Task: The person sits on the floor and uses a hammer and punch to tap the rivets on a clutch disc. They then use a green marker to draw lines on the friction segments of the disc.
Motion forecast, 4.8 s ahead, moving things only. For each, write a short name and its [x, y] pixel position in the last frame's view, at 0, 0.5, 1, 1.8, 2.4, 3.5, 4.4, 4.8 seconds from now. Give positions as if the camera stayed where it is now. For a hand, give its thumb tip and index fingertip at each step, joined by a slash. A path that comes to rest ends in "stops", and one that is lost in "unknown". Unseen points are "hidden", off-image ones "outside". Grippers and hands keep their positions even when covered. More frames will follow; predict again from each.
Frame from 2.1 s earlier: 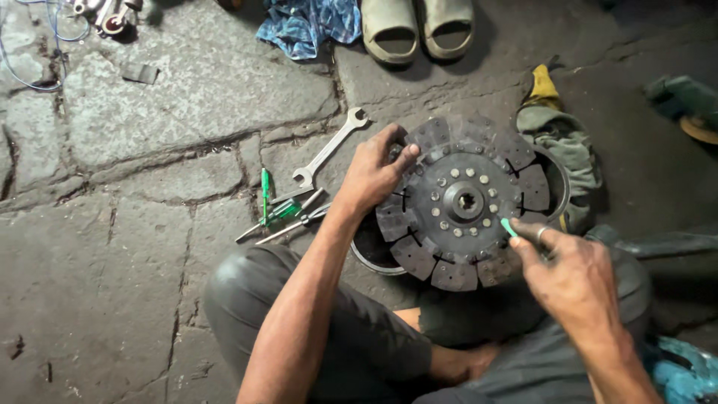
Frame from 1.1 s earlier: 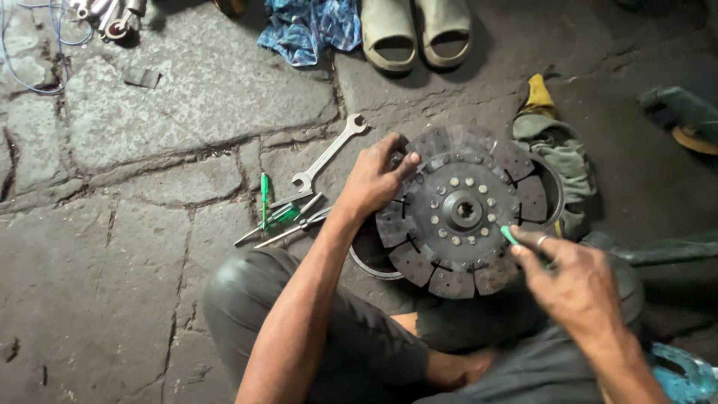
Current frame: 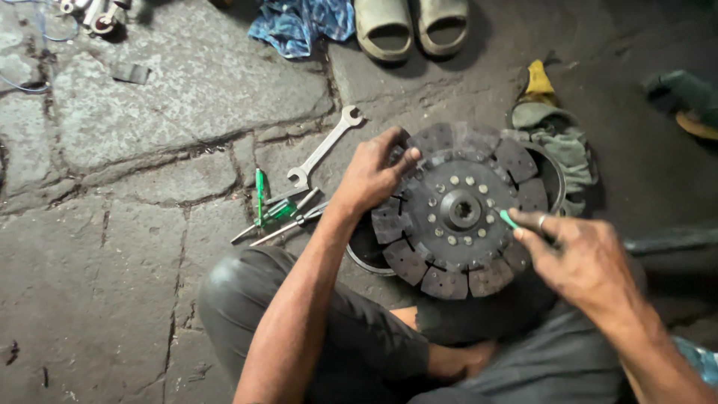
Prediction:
round segmented clutch disc: [459, 210] [457, 215] [456, 220] [457, 223] [458, 221] [456, 219] [455, 224] [452, 227]
green-tipped marking tool: [517, 224] [514, 230] [506, 243] [510, 249] [516, 247] [517, 241] [517, 253] [526, 255]
right hand: [512, 237]/[511, 215] [512, 231]/[514, 213] [506, 240]/[501, 217] [510, 249]/[507, 227] [508, 260]/[505, 232] [508, 257]/[509, 233] [517, 262]/[516, 235] [530, 267]/[527, 241]

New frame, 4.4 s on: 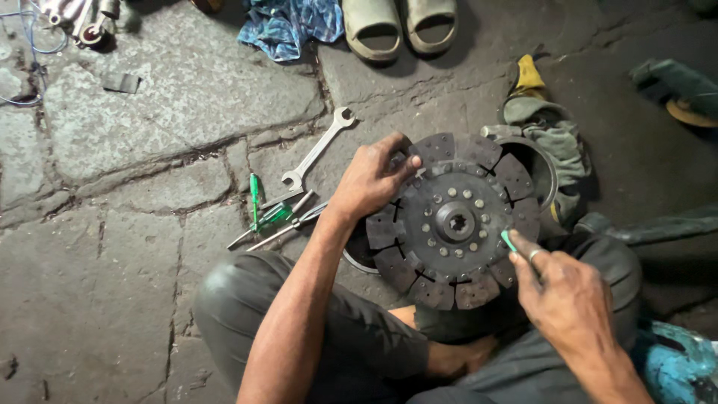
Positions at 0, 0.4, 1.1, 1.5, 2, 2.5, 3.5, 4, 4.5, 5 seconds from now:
right hand: [517, 258]/[515, 230] [530, 263]/[526, 236] [528, 255]/[519, 229] [531, 256]/[522, 228] [531, 257]/[524, 228] [529, 258]/[523, 231] [530, 255]/[525, 227] [519, 255]/[517, 226] [522, 250]/[518, 223] [524, 249]/[522, 223]

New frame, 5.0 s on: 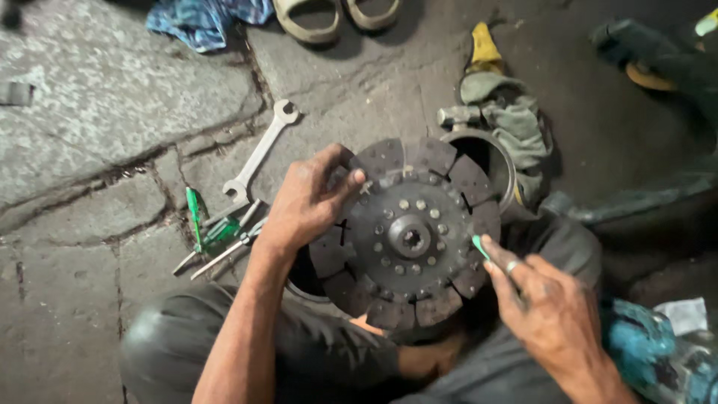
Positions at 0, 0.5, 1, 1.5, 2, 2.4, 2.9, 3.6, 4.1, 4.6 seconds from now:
green-tipped marking tool: [487, 255] [494, 252] [498, 251] [496, 247] [503, 237] [503, 259] [510, 246] [515, 243] [519, 253] [518, 253]
right hand: [493, 258]/[490, 229] [495, 258]/[493, 230] [499, 257]/[499, 229] [498, 257]/[497, 230] [504, 258]/[503, 233] [507, 259]/[505, 232] [510, 258]/[509, 232] [517, 259]/[516, 233] [517, 255]/[515, 227] [521, 254]/[520, 228]

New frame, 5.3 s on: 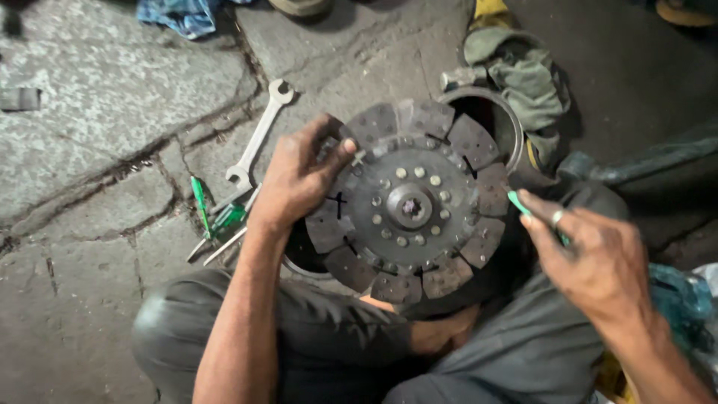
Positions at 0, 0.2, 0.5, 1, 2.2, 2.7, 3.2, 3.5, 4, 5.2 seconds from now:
green-tipped marking tool: [525, 210] [524, 228] [523, 226] [525, 230] [520, 227] [516, 222] [515, 210] [516, 210] [516, 207] [512, 199]
right hand: [528, 231]/[526, 202] [527, 232]/[523, 203] [526, 234]/[523, 208] [528, 234]/[524, 204] [520, 243]/[518, 215] [520, 239]/[515, 208] [520, 225]/[515, 196] [520, 217]/[518, 190] [521, 215]/[520, 189] [528, 221]/[516, 187]

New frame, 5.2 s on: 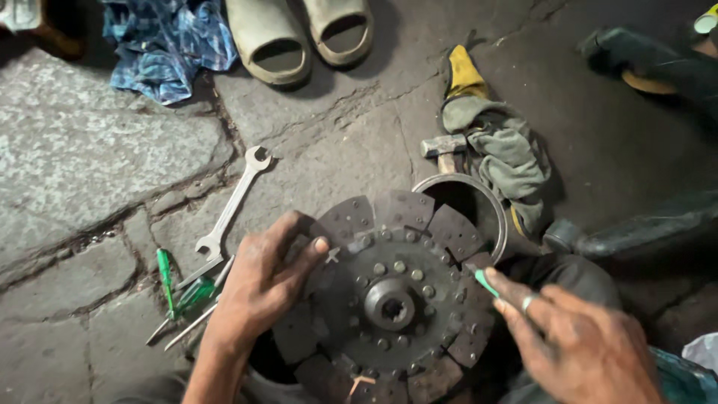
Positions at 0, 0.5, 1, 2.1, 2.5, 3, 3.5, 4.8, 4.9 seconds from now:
round segmented clutch disc: [386, 301] [391, 295] [392, 294] [385, 313] [385, 322] [381, 322] [383, 317] stops
green-tipped marking tool: [497, 293] [486, 325] [484, 334] [460, 306] [463, 323] [454, 310] [448, 290] [456, 316] [454, 307]
left hand: [325, 246]/[312, 239] [322, 259]/[308, 248] [324, 258]/[315, 248] [331, 246]/[316, 228] [333, 246]/[320, 232] [332, 248]/[320, 234] [335, 249]/[322, 229] stops
right hand: [515, 319]/[500, 280] [498, 346]/[499, 327] [503, 369]/[498, 353] [469, 343]/[461, 303] [467, 333]/[458, 294] [464, 328]/[451, 287] [466, 322]/[456, 289] [463, 336]/[451, 299] [465, 337]/[453, 304]

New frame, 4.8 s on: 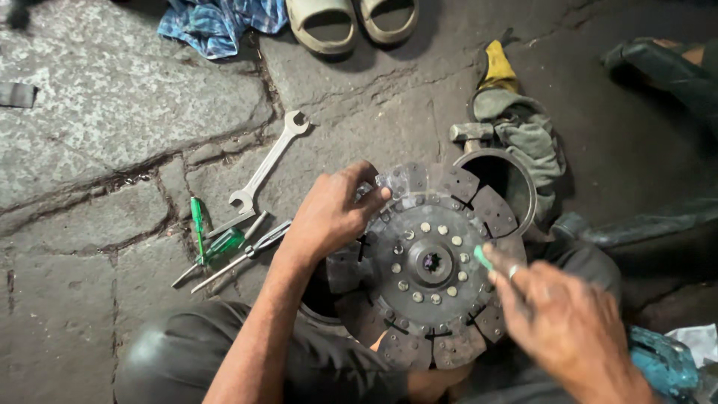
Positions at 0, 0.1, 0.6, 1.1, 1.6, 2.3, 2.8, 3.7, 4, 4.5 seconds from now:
green-tipped marking tool: [489, 265] [489, 257] [493, 265] [495, 274] [489, 284] [485, 293] [484, 290] [493, 300] stops
right hand: [494, 282]/[486, 251] [497, 282]/[489, 253] [497, 287]/[492, 252] [499, 290]/[496, 256] [499, 293]/[497, 268] [488, 308]/[482, 271] [488, 305]/[479, 265] [495, 310]/[489, 270] [496, 313]/[488, 274] [498, 302]/[491, 267]

